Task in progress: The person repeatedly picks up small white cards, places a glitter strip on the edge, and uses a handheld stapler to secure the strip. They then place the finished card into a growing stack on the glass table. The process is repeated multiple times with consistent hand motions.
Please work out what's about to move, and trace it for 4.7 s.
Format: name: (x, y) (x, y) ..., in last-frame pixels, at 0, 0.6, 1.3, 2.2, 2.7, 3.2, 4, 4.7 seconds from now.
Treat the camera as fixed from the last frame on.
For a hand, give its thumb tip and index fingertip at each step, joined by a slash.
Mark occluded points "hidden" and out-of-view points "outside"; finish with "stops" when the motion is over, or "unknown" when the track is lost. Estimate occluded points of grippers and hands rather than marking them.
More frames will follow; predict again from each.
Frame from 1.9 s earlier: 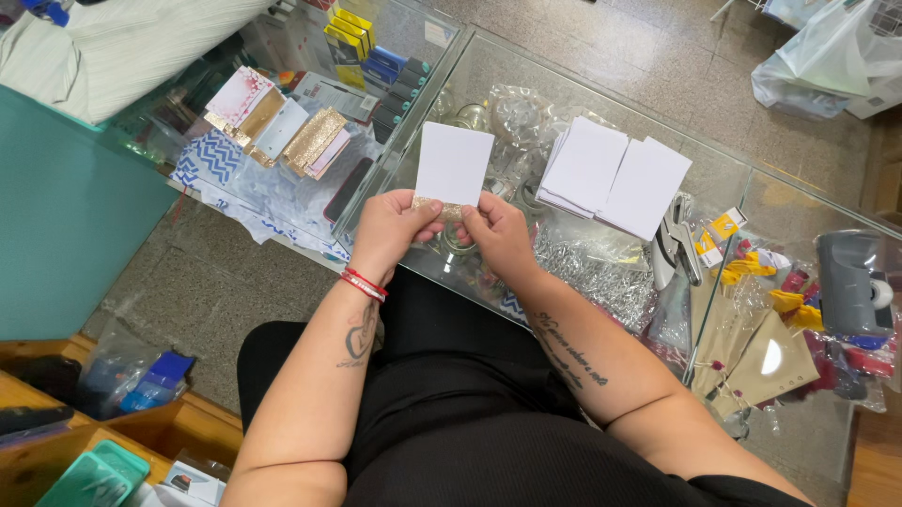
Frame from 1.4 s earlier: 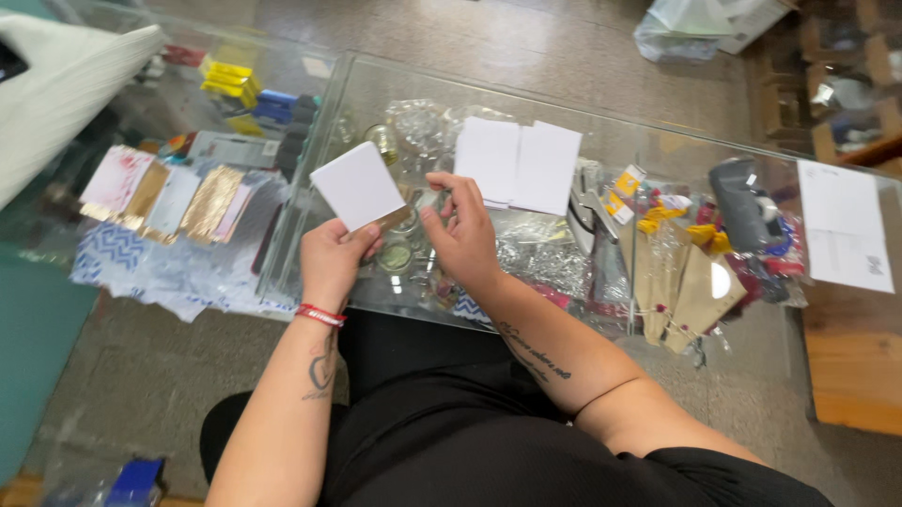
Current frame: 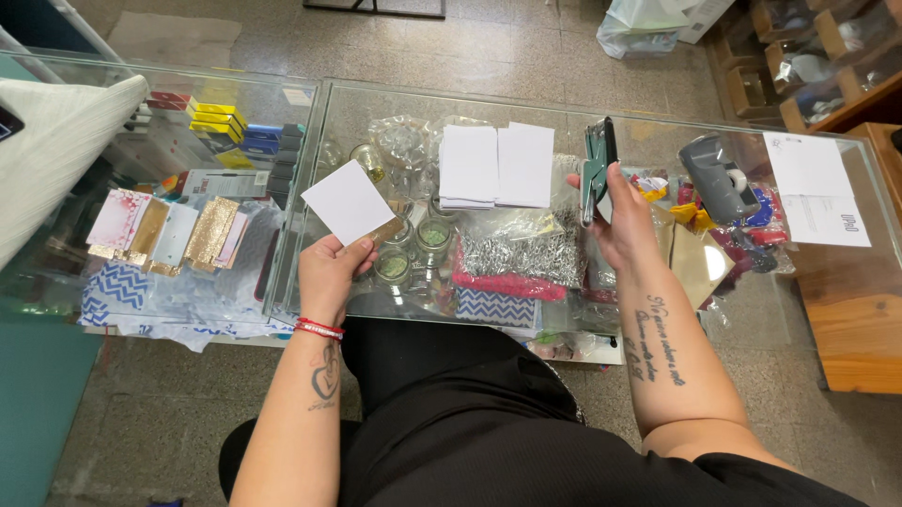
white card pad with gold glitter strip: (351, 204) (315, 190) (290, 191) (291, 189) (317, 174) (301, 190) (254, 225) (275, 184)
black and silver handheld stapler: (596, 169) (413, 215) (361, 243) (362, 237) (370, 227) (365, 232) (350, 264) (349, 267)
left hand: (370, 242)/(364, 239) (349, 224)/(348, 222) (330, 233)/(322, 231) (340, 230)/(329, 225) (423, 252)/(361, 227) (385, 247)/(322, 221) (290, 237)/(277, 237) (252, 196)/(245, 191)
right hand: (611, 166)/(590, 167) (405, 241)/(405, 217) (349, 256)/(355, 244) (348, 247)/(356, 248) (362, 220)/(369, 254) (351, 235)/(375, 252) (350, 289)/(361, 245) (351, 296)/(361, 247)

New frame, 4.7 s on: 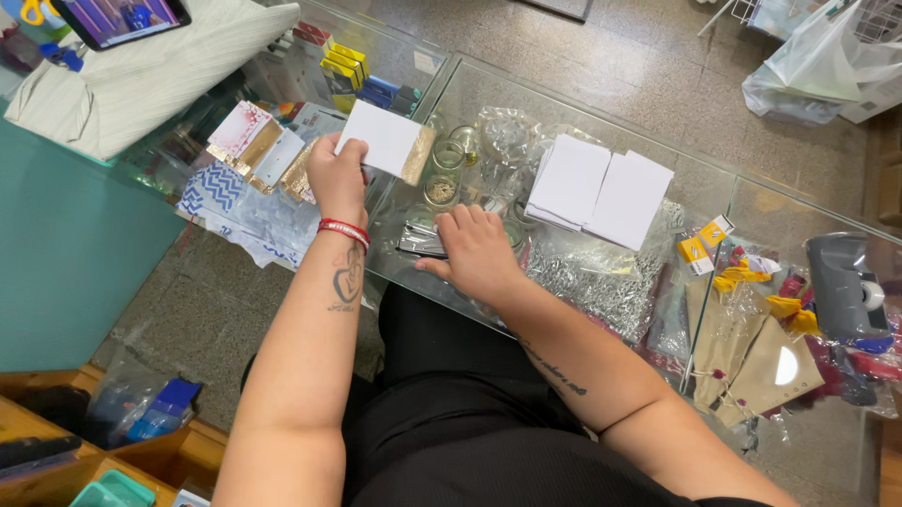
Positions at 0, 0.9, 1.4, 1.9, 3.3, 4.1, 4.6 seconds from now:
white card pad with gold glitter strip: (385, 141) (423, 119) stops
black and silver handheld stapler: (427, 242) (453, 222) (476, 242) (510, 268) stops
small stack of white cards: hidden hidden hidden (577, 178) (448, 213) (447, 216) (453, 222)
left hand: (361, 145)/(357, 139) (424, 157)/(423, 151) (430, 215)/(440, 210) (471, 234)/(479, 228) (441, 210)/(444, 202) stops
right hand: (417, 269)/(441, 226) (423, 268)/(444, 225) (446, 260)/(472, 224) (552, 225)/(561, 194) (490, 236)/(489, 212) (568, 209)/(566, 199) (570, 176)/(567, 164)

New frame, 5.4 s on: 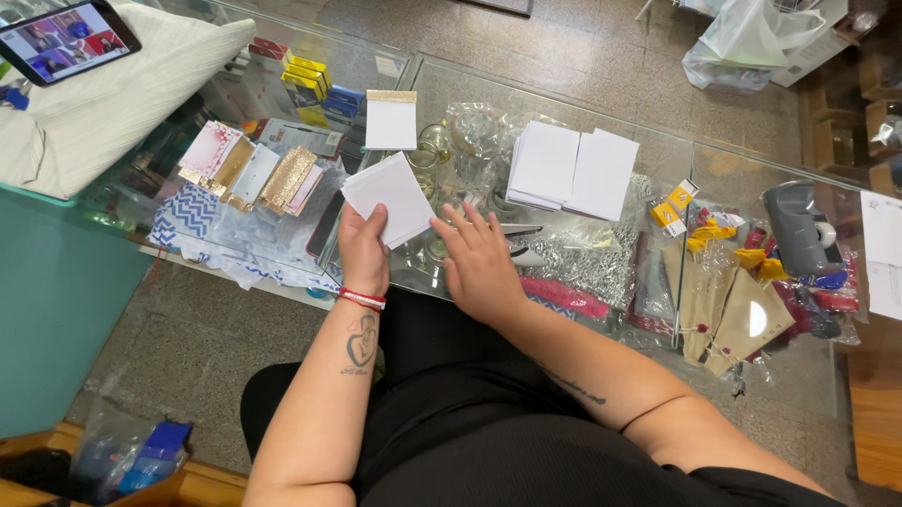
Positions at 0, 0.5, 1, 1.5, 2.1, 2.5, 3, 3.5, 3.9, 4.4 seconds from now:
small stack of white cards: (389, 200) (418, 210) (423, 215) (413, 214) (413, 212) (417, 215) (409, 205) (417, 209) stops
left hand: (382, 202)/(370, 185) (411, 218)/(404, 201) (414, 225)/(407, 209) (410, 222)/(405, 210) (411, 215)/(400, 197) (412, 212)/(396, 187) (401, 206)/(395, 191) (405, 219)/(401, 199) (408, 224)/(405, 208) (402, 226)/(396, 205)
right hand: (449, 258)/(431, 221) (476, 252)/(467, 205) (448, 246)/(454, 191) (533, 200)/(531, 190) (538, 178)/(533, 169) (498, 177)/(485, 165) (412, 256)/(405, 216) (433, 234)/(441, 179) (443, 219)/(429, 214) (438, 222)/(427, 198)

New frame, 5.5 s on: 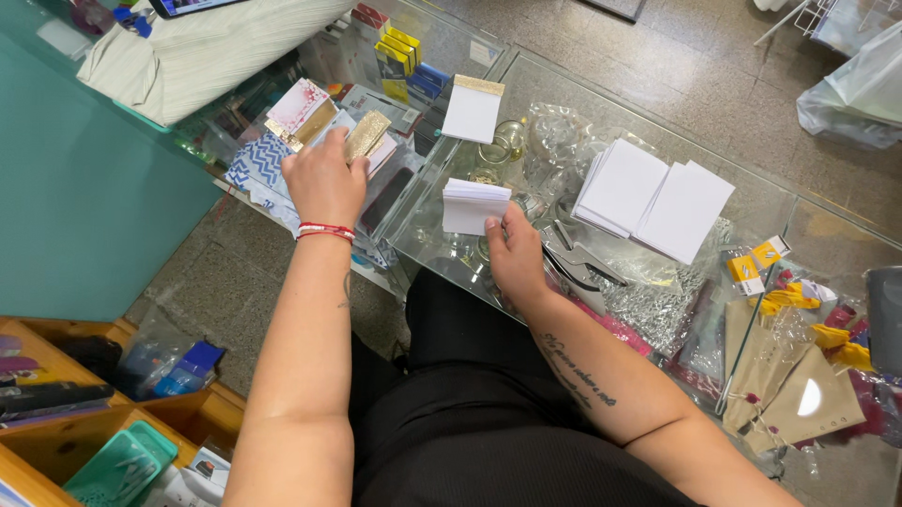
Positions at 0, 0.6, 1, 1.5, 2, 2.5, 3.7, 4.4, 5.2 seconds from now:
small stack of white cards: (475, 207) (474, 206) (468, 218) (469, 229) (468, 234) (468, 238) (508, 221) (497, 183) (493, 183)
gold glitter strip: (366, 135) (357, 139) (439, 157) (461, 193) (458, 200) (464, 198) (464, 214) (470, 222) (470, 224)
left hand: (364, 161)/(346, 133) (353, 169)/(337, 130) (410, 170)/(416, 143) (436, 212)/(452, 177) (455, 210)/(458, 192) (460, 213)/(457, 211) (480, 202)/(476, 205) (469, 219)/(468, 209) (466, 209)/(469, 204)
right hand: (490, 222)/(481, 209) (490, 223)/(482, 212) (485, 225)/(479, 219) (486, 228)/(476, 209) (480, 232)/(475, 211) (482, 235)/(471, 212) (479, 225)/(491, 197) (497, 215)/(489, 222) (512, 220)/(495, 221)

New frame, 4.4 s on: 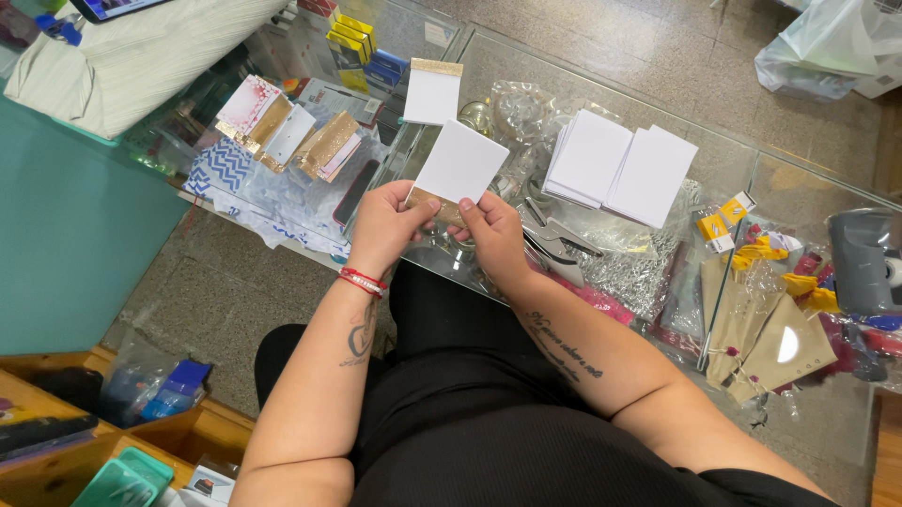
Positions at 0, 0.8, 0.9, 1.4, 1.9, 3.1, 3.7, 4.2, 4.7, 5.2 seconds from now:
black and silver handheld stapler: (552, 244) (552, 244) (552, 244) (534, 231) (509, 228) (476, 204) (456, 188) stops
small stack of white cards: (461, 166) (458, 167) (451, 163) (419, 145) (425, 146) (428, 130) (411, 122) (415, 122) (413, 117) (423, 115)
gold glitter strip: (438, 208) (439, 211) (435, 208) (416, 194) (457, 185) (473, 171) (454, 161) (458, 162) (443, 169) (446, 167)
left hand: (437, 206)/(435, 196) (433, 196)/(435, 191) (425, 192)/(428, 188) (402, 185)/(402, 183) (439, 190)/(433, 175) (447, 183)/(440, 175) (430, 176)/(422, 168) (438, 176)/(430, 168) (518, 220)/(466, 174) (501, 215)/(459, 191)
right hand: (464, 199)/(458, 207) (481, 203)/(464, 205) (482, 200)/(472, 182) (520, 255)/(560, 209) (501, 252)/(526, 228) (457, 221)/(465, 213) (469, 187)/(463, 197) (465, 184)/(467, 213) (469, 176)/(457, 202) (470, 176)/(457, 214)

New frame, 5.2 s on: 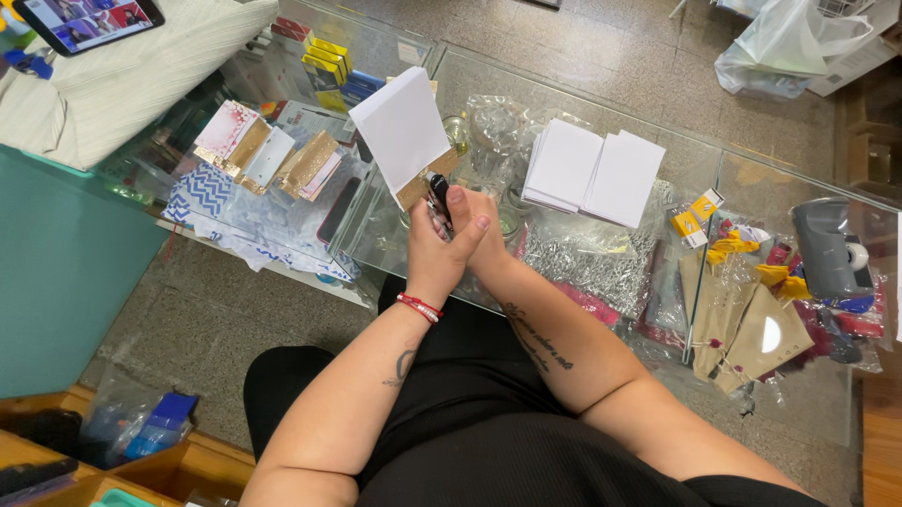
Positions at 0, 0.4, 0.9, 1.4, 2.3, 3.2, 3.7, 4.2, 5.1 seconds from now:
black and silver handheld stapler: (440, 201) (440, 196) (451, 201) (447, 234) stops
small stack of white cards: (402, 130) (394, 134) (404, 142) (377, 140) (431, 182) (410, 115) stops
gold glitter strip: (427, 179) (426, 180) (446, 176) (412, 179) hidden (414, 83) (413, 83) (406, 80) (405, 87)
left hand: (484, 223)/(441, 202) (492, 224)/(447, 193) (424, 193)/(428, 195) (403, 189)/(399, 180) (402, 201)/(416, 188) (396, 196)/(393, 170) (396, 197)/(401, 181) (397, 196)/(401, 183) (409, 203)/(414, 194)
right hand: (451, 186)/(441, 224) (447, 182)/(446, 219) (445, 210)/(446, 212) (439, 255)/(457, 215) (436, 206)/(439, 166) (431, 96)/(439, 100) (434, 95)/(438, 97) (433, 88)/(434, 89) (434, 112)/(435, 109)

